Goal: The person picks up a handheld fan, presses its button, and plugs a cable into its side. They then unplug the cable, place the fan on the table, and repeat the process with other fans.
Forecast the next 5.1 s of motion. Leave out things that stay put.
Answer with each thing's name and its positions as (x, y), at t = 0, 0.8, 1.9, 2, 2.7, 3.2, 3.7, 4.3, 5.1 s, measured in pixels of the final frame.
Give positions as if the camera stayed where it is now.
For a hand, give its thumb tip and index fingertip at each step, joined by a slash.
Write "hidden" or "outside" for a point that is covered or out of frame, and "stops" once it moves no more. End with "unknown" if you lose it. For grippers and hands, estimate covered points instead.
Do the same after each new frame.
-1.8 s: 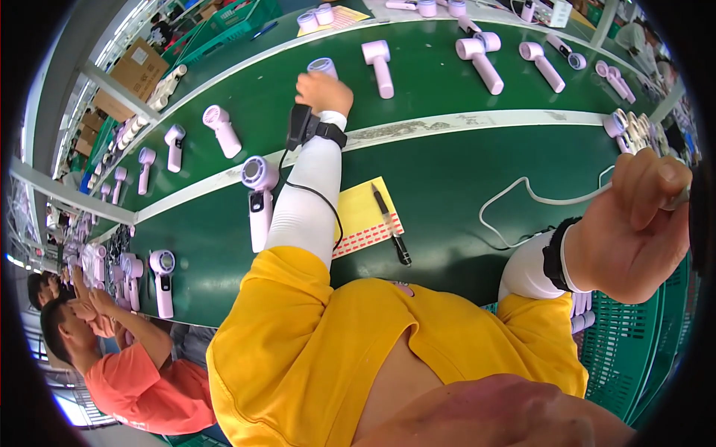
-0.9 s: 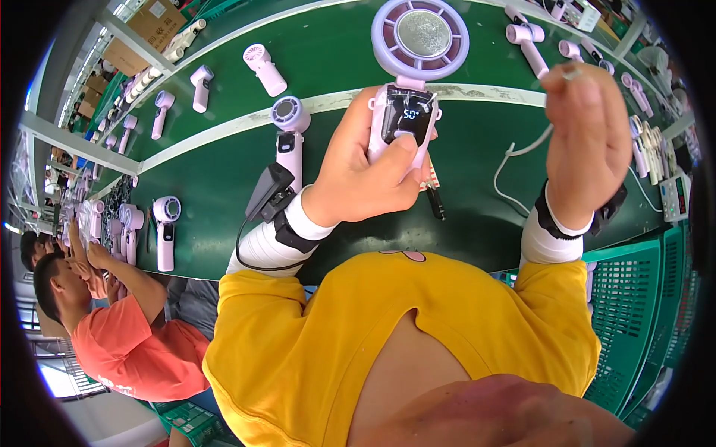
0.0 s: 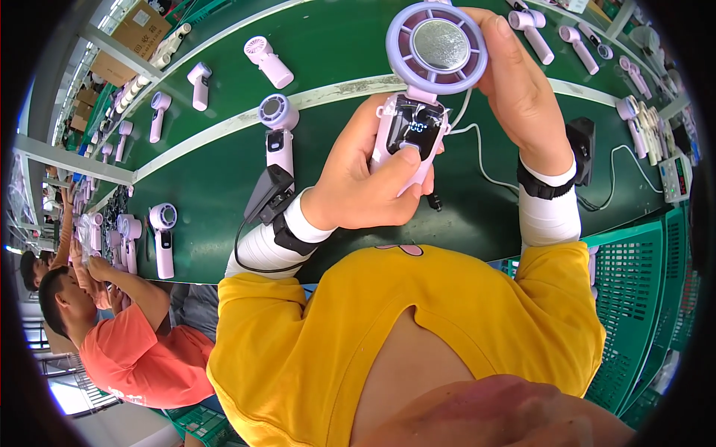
lilac handheld fan: (422, 98) (403, 159) (128, 332) (157, 391) (311, 92) (321, 73) (163, 87) outside (428, 11)
lilac handheld fan: (270, 63) (270, 63) (270, 63) (270, 63) (270, 63) (270, 63) (270, 63) (332, 35) (363, 25)
white charging cable: (477, 127) (466, 198) (403, 50) (410, 45) (390, 157) (394, 124) (486, 156) (550, 150) (550, 115)
left hand: (415, 167)/(425, 105) (405, 168)/(399, 125) outside/(163, 417) (188, 437)/(122, 360) (320, 147)/(365, 95) (346, 141)/(348, 60) (159, 144)/(203, 57) (385, 27)/(385, 5) (372, 38)/(353, 34)
right hand: (496, 22)/(456, 21) (461, 50)/(414, 40) (415, 58)/(407, 48) (415, 67)/(411, 55) (413, 155)/(420, 168) (398, 111)/(416, 137) (485, 66)/(469, 95) (681, 123)/(639, 93) (689, 161)/(641, 114)

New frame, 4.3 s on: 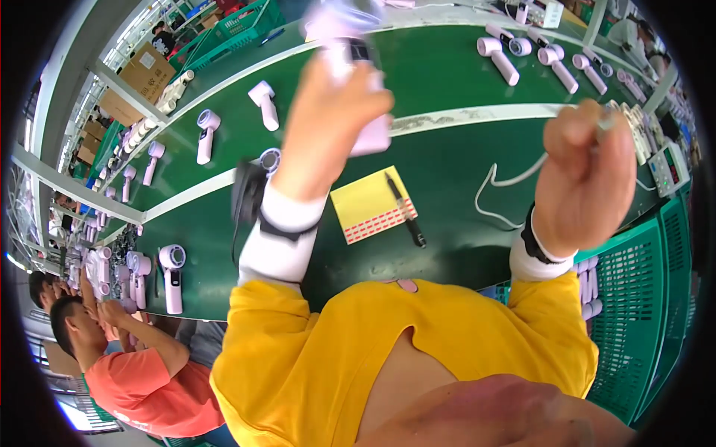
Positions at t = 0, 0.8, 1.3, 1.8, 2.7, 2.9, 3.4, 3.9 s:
lilac handheld fan: (350, 58) (495, 64) stops
lilac handheld fan: (339, 85) (356, 75) (350, 117) (384, 153) (398, 167) (397, 167) (422, 194) (395, 174)
white charging cable: (493, 179) (490, 153) (445, 186) (425, 185) (420, 185) (418, 183) (422, 186) (427, 189)
left hand: (371, 98)/(370, 76) (365, 89)/(348, 87) (353, 149)/(360, 120) (371, 210)/(378, 169) (387, 222)/(394, 181) (386, 224)/(395, 185) (402, 221)/(384, 191) (380, 226)/(404, 182)
right hand: (608, 122)/(566, 113) (616, 152)/(570, 129) (495, 101)/(471, 109) (440, 103)/(427, 115) (431, 86)/(393, 100) (429, 89)/(393, 99) (452, 117)/(407, 104) (448, 128)/(429, 81)

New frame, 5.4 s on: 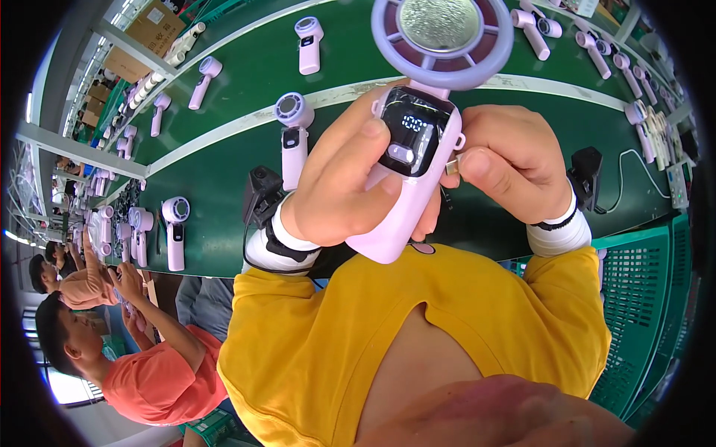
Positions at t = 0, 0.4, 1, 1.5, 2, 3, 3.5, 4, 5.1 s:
lilac handheld fan: (420, 117) (407, 101) (162, 278) (289, 41) outside (413, 16) stops
lilac handheld fan: (318, 45) (318, 45) (318, 45) (318, 45) (443, 24) (446, 40) (425, 6) (413, 74) (428, 62)
lilac handheld fan: (309, 45) (309, 45) (309, 45) (309, 45) (309, 45) outside (361, 15) (355, 73) (360, 77)
white charging cable: (452, 167) (443, 133) (483, 153) (497, 141) (491, 152) (499, 160) (488, 147) (460, 193) (459, 176)
left hand: (388, 171)/(431, 100) (391, 163)/(402, 83) (216, 329)/(183, 275) (351, 98)/(346, 75) (399, 34)/(391, 31) (374, 31)/(369, 34) (401, 55)/(390, 23) (377, 132)/(363, 67) (372, 136)/(358, 70)
right hand: (468, 156)/(470, 169) (446, 129)/(450, 143) (474, 94)/(469, 104) (486, 66)/(477, 70) (460, 35)/(469, 42) (449, 62)/(461, 63) (442, 29)/(427, 35) (432, 91)/(389, 88) (420, 92)/(404, 54)

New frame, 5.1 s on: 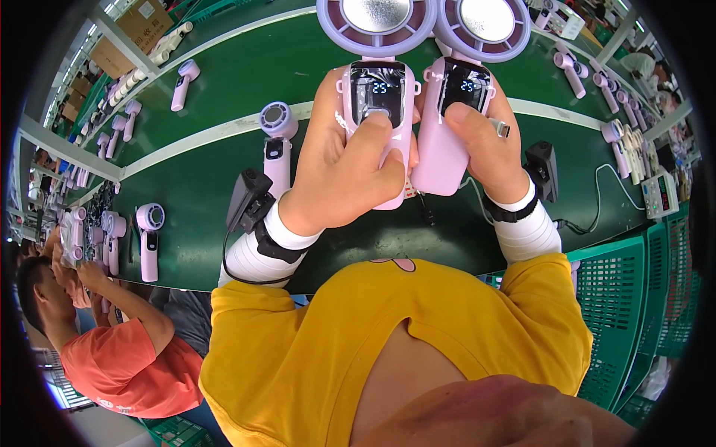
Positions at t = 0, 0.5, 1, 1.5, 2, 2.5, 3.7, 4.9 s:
lilac handheld fan: (464, 84) (441, 77) (405, 79) (343, 148) stops
lilac handheld fan: (377, 89) (342, 88) (297, 88) (278, 103) (403, 138) (399, 199) (198, 209) (299, 136)
white charging cable: (478, 192) (461, 190) (431, 187) (414, 196) (471, 162) (459, 226) (475, 183) (390, 149)
left hand: (397, 149)/(389, 82) (380, 144)/(380, 92) (344, 130)/(340, 75) (287, 81)/(311, 73) (405, 188)/(403, 134) (399, 206)/(397, 136) (175, 297)/(266, 87) (317, 164)/(351, 92)
right hand: (448, 110)/(433, 72) (430, 104)/(416, 68) (396, 101)/(384, 75) (345, 133)/(363, 136) (510, 79)/(460, 28) (504, 70)/(419, 66) (539, 133)/(479, 68) (409, 152)/(411, 168)

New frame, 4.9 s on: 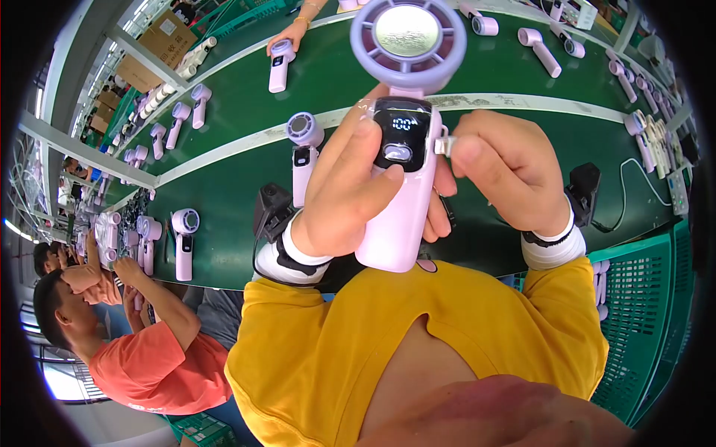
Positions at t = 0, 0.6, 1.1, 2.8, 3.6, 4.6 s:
lilac handheld fan: (394, 150) (394, 150) (394, 150) (394, 150) (393, 122) (381, 142)
lilac handheld fan: (402, 129) (385, 109) (366, 111) (354, 50) (366, 46) (366, 46)
white charging cable: (444, 146) (435, 131) (428, 132) (534, 135) (454, 136) (446, 150)
left hand: (386, 158)/(408, 101) (397, 148)/(383, 54) (394, 167)/(387, 76) (363, 60)/(351, 53) (396, 171)/(379, 161) (356, 181)/(407, 141)
right hand: (460, 148)/(460, 163) (441, 135)/(455, 153) (431, 131)/(434, 152) (648, 114)/(614, 88) (444, 53)/(428, 62) (485, 81)/(456, 47)

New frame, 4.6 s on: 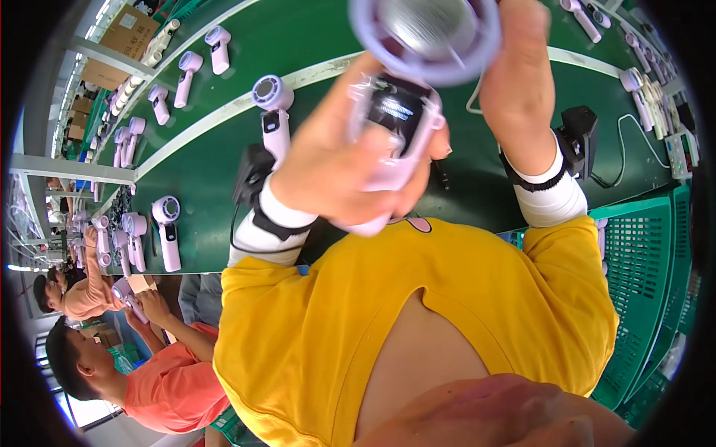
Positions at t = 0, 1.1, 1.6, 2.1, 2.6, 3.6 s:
lilac handheld fan: (401, 101) (226, 81) outside (185, 2) (206, 44) outside
white charging cable: (470, 107) (402, 59) (438, 96) (414, 70) (491, 125) (554, 92)
left hand: (368, 151)/(419, 95) (302, 94)/(327, 49) (372, 113)/(395, 35) (382, 111)/(370, 24) (305, 88)/(313, 24) (331, 14)/(319, 7)
right hand: (527, 31)/outside (415, 71)/(419, 71) (454, 103)/(476, 120) (420, 78)/(433, 91) (452, 42)/(457, 64) (633, 34)/(604, 11)

